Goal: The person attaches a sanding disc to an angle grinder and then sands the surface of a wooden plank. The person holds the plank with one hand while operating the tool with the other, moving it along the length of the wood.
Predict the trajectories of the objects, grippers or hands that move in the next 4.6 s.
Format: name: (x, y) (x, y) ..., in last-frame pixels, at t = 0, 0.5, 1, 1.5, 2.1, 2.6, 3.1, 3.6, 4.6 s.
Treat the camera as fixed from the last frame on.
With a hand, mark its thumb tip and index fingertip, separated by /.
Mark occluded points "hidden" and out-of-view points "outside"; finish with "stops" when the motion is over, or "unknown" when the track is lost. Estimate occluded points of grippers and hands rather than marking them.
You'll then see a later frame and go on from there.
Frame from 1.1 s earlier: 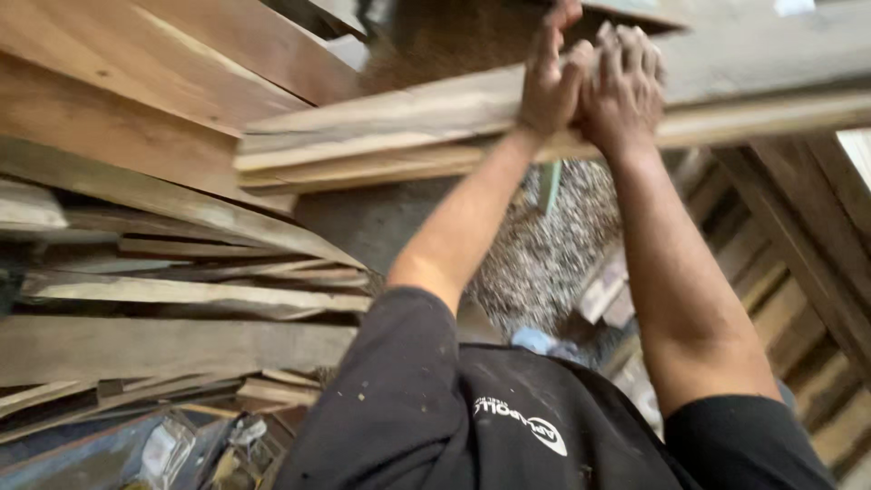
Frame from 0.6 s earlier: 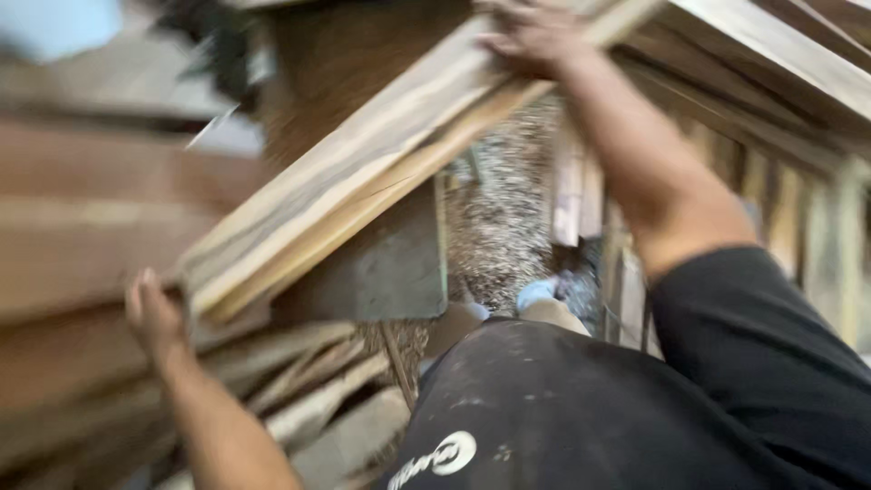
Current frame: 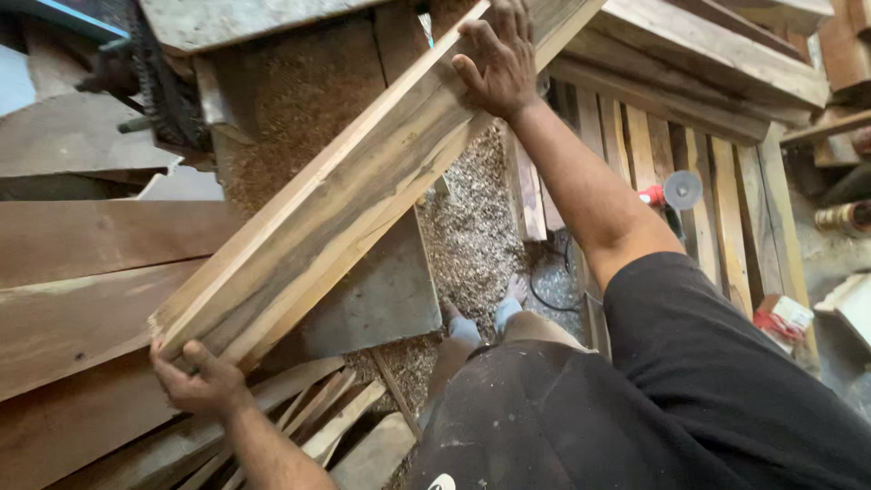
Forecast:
pale grey-streaked wooden plank: (381, 170) (430, 192) (451, 169) (468, 145) (481, 165) (471, 156) (474, 143) (448, 148) (471, 119)
reddish-brown wooden plank with yellow edge: (340, 143) (394, 142) (405, 133) (427, 96) (426, 111) (368, 87) (363, 71) (374, 77) (392, 71)
left hand: (190, 346)/(161, 339) (244, 399)/(205, 404) (219, 307)/(198, 298) (428, 143)/(402, 101) (419, 169)/(396, 92) (378, 93)/(348, 34) (382, 97)/(343, 43) (352, 78)/(336, 42) (384, 132)/(350, 57)
right hand: (455, 53)/(472, 20) (542, 88)/(579, 71) (535, 75)/(585, 50) (529, 91)/(546, 73) (546, 127)/(528, 108) (512, 116)/(537, 106) (529, 134)/(496, 123) (464, 152)/(506, 146) (458, 71)/outside

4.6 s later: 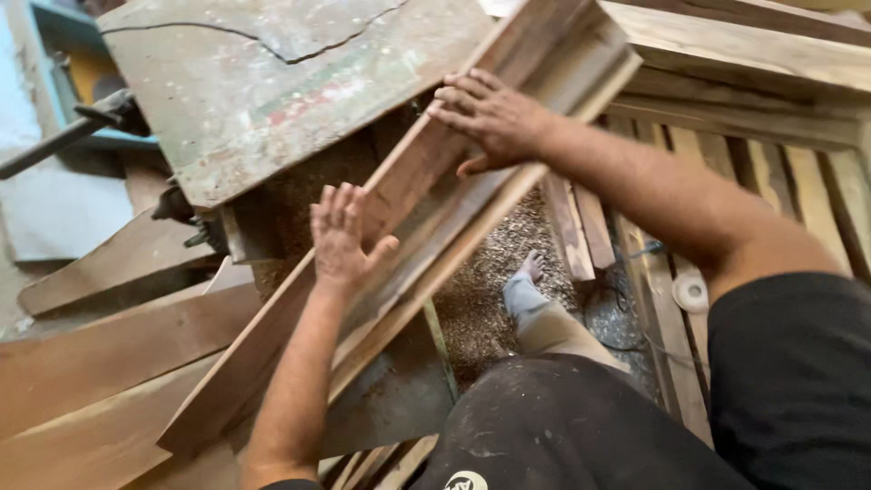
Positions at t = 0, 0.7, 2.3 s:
reddish-brown wooden plank with yellow edge: (395, 191) (420, 181) (520, 133)
left hand: (398, 239)/(357, 184) (360, 274)/(332, 239) (483, 269)/(455, 241)
right hand: (460, 176)/(429, 113) (471, 158)/(434, 127) (664, 475)/(675, 473)

